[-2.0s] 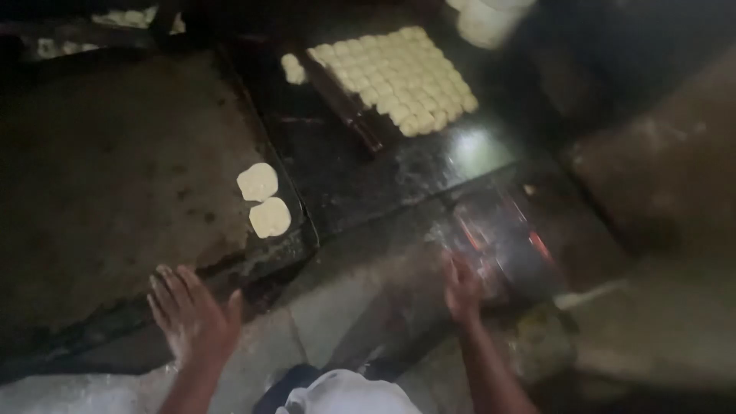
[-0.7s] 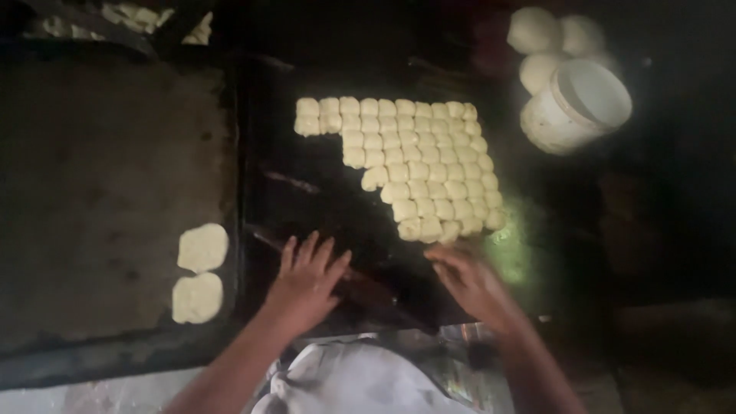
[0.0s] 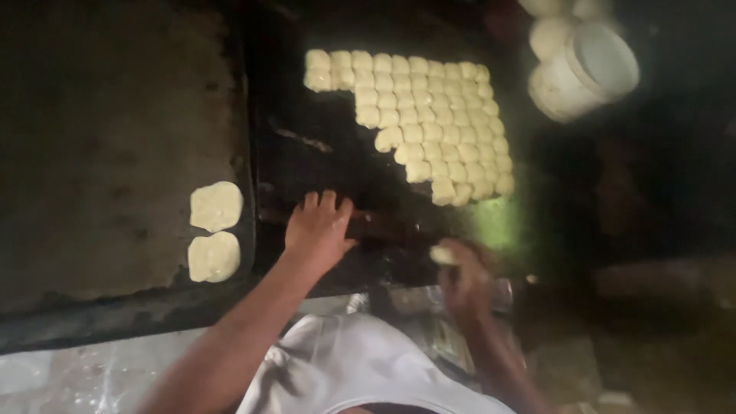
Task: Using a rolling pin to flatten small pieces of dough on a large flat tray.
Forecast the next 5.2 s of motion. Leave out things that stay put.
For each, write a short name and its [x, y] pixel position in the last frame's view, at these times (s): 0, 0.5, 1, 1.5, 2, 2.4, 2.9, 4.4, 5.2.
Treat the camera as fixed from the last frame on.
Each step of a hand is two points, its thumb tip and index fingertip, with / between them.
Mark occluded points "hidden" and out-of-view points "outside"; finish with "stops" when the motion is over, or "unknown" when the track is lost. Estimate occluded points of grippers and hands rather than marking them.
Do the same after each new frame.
dark wooden rolling pin: [359, 225] [363, 221] [414, 225] [400, 288] [206, 262] [139, 278] [150, 255] [387, 263] [250, 301]
small pale dough piece: [442, 254] [435, 259] [439, 259] [439, 259] [389, 266] [207, 162] stops
small pale dough piece: [367, 116] [367, 116] [367, 116] [367, 116] [367, 116] [367, 116] [367, 116] [367, 116] [213, 98]
left hand: [354, 247]/[346, 209] [357, 236]/[344, 204] [419, 228]/[398, 202] [391, 302]/[400, 260] [182, 304]/[132, 284] [73, 341]/[2, 340] [97, 311]/[25, 301] [369, 274]/[377, 234] [163, 357]/[127, 313]
right hand: [457, 266]/[458, 247] [410, 291]/[432, 246] [506, 223]/[502, 220] [469, 250]/[470, 238] [404, 250]/[398, 235] [230, 182]/[207, 172] [356, 131]/[346, 103] [470, 246]/[462, 239] [210, 123]/[191, 117]

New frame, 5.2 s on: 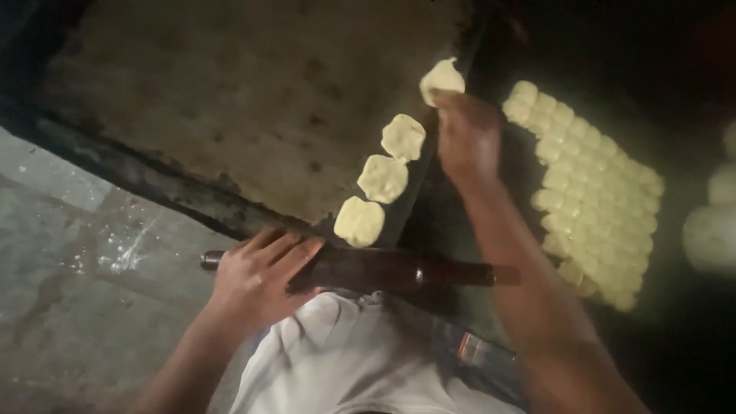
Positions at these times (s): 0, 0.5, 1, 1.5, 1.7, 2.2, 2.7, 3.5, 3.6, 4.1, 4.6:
dark wooden rolling pin: [359, 269] [362, 230] [470, 226] [536, 280] [520, 283] [466, 313] [365, 259] [423, 221] [447, 221] [532, 301] [501, 305]
small pale dough piece: [442, 82] [424, 95] stops
small pale dough piece: [516, 109] [526, 105] [552, 301] [579, 314] [579, 314] [533, 299] [448, 49] [442, 58] stops
small pale dough piece: [524, 92] [524, 92] [524, 92] [524, 92] [524, 92] [524, 92] [524, 92] [530, 293] stops
left hand: [314, 291]/[318, 241] [328, 255]/[318, 213] [441, 248]/[440, 207] [532, 286]/[535, 247] [519, 290]/[522, 246] [415, 321]/[455, 282] [325, 278]/[328, 231] [392, 245]/[384, 205] [419, 242]/[414, 203] [505, 302]/[515, 264] [474, 305]/[503, 278]
right hand: [444, 108]/[434, 94] [540, 114]/[532, 97] [545, 330]/[564, 295] [611, 317]/[613, 309] [593, 319]/[593, 308] [534, 300]/[540, 294] [455, 66]/[449, 54] [551, 303]/[562, 284] [542, 323]/[559, 291] [613, 332]/[612, 324] [573, 318]/[574, 308]

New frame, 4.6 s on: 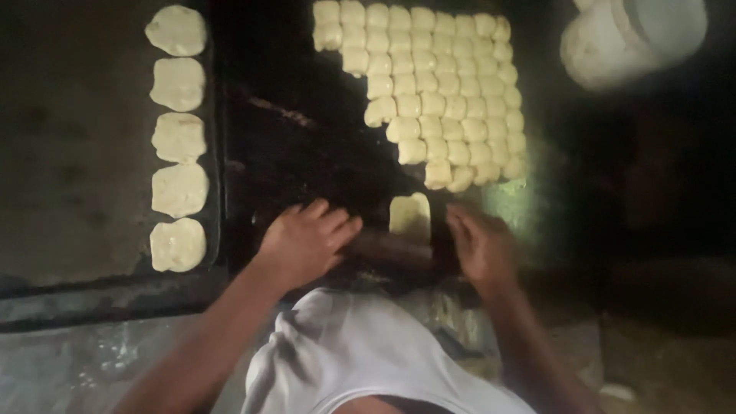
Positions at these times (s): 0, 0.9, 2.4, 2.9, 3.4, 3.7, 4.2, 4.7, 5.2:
dark wooden rolling pin: [374, 245] [137, 291] [367, 198] [352, 285] [12, 297] outside [26, 252] [156, 205] [376, 229]
small pale dough piece: [409, 215] outside hidden hidden outside stops
small pale dough piece: [328, 37] [328, 37] [328, 37] [387, 228] [227, 241] [142, 251] [104, 251] stops
small pale dough piece: [327, 13] [327, 13] [327, 13] [327, 13] [327, 13] [327, 13] [333, 12] [400, 217] [400, 217]
left hand: [340, 262]/[357, 220] [112, 334]/[78, 290] [345, 194]/[325, 176] [304, 291]/[325, 255] [41, 345]/outside [13, 385]/outside [39, 311]/outside [152, 256]/[92, 232] [356, 240]/[350, 195]
right hand: [454, 219]/[455, 207] outside [459, 171]/[456, 162] [400, 229]/[404, 206] [225, 233]/[219, 217] [176, 253]/[147, 264] [345, 19]/outside [405, 252]/[402, 207] [473, 208]/[475, 199]

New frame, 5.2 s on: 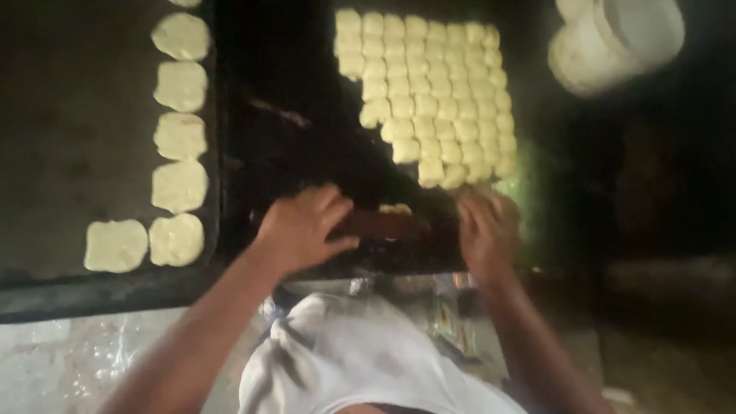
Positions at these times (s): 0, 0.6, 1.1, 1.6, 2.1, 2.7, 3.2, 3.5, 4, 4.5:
dark wooden rolling pin: [370, 225] [352, 257] [57, 267] outside [95, 196] [331, 207] [373, 239] [346, 276] [133, 312] [78, 324]
small pale dough piece: [394, 210] [393, 220] [234, 240] [106, 194] stops
small pale dough piece: [374, 113] [374, 113] [374, 113] [374, 113] [404, 151] [396, 222] [396, 222] [387, 230] [157, 202] [54, 146]
left hand: [351, 237]/[345, 193] [314, 261]/[336, 228] [61, 325]/outside [5, 359]/outside [95, 248]/[22, 223] [315, 231]/[309, 188] [345, 257]/[355, 207] [299, 283]/[325, 244] [106, 344]/[67, 306] [69, 359]/[14, 332]
right hand: [463, 204]/[465, 196] [405, 211]/[409, 188] [230, 225]/[226, 213] [210, 182]/[195, 179] [405, 147]/[410, 137] [423, 254]/[423, 230] [463, 246]/[459, 239] [395, 225]/[407, 198] [193, 178]/[192, 165] [116, 180]/[82, 145]

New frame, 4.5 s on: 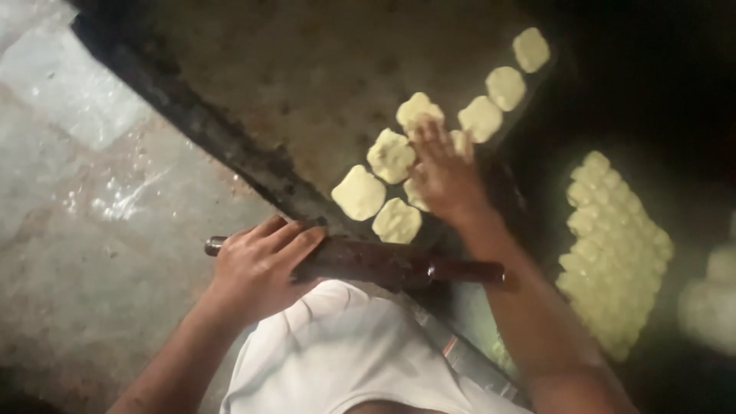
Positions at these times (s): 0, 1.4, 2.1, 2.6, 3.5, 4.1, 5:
dark wooden rolling pin: [359, 260] [529, 328] [504, 355] [412, 281] [403, 252] [509, 255] [505, 326]
small pale dough piece: [578, 224] [578, 224] [522, 332] [457, 152] [450, 85] stops
small pale dough piece: [577, 195] [577, 195] [577, 195] [577, 195] [578, 190] [532, 335] [528, 324]
left hand: [320, 275]/[320, 232] [507, 333]/[530, 293] [470, 336]/[507, 325] [366, 290]/[385, 248] [357, 262]/[367, 219] [481, 263]/[489, 227] [484, 324]/[514, 302]
right hand: [414, 158]/[424, 121] [601, 391]/[596, 387] [534, 336]/[554, 321] [491, 140]/[496, 130] [576, 202]/[585, 186] [514, 363]/[542, 337] [556, 370]/[554, 362]

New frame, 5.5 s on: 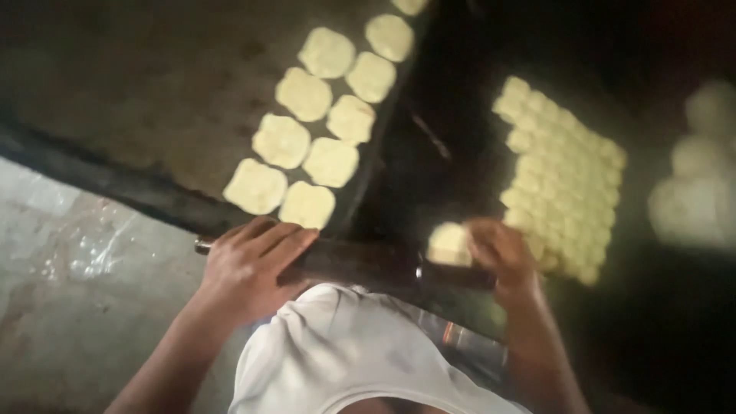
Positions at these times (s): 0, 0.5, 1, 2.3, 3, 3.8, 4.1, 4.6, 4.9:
dark wooden rolling pin: [354, 262] [236, 244] [245, 233] [482, 253] [405, 300] [230, 246] [284, 227] [391, 218] [442, 264]
small pale dough piece: [450, 244] [341, 14] stops
small pale dough piece: [507, 107] [507, 107] [507, 107] [507, 107] [466, 273] outside stops
small pale dough piece: [516, 89] [516, 89] [516, 89] [516, 89] [516, 89] [516, 89] [532, 93] [487, 291] [487, 291]
left hand: [309, 279]/[312, 232] [209, 272]/[183, 224] [215, 259]/[180, 221] [477, 248]/[467, 214] [364, 304]/[397, 262] [197, 271]/[173, 227] [243, 248]/[233, 198] [360, 236]/[357, 193] [420, 274]/[435, 230]
right hand: [472, 244]/[469, 228] [357, 24]/[349, 15] [449, 38]/[454, 23] [562, 283]/[552, 278] [481, 273]/[487, 262] [427, 31]/[428, 12] [531, 102]/[540, 78] [467, 313]/[493, 276] [514, 323]/[510, 312]

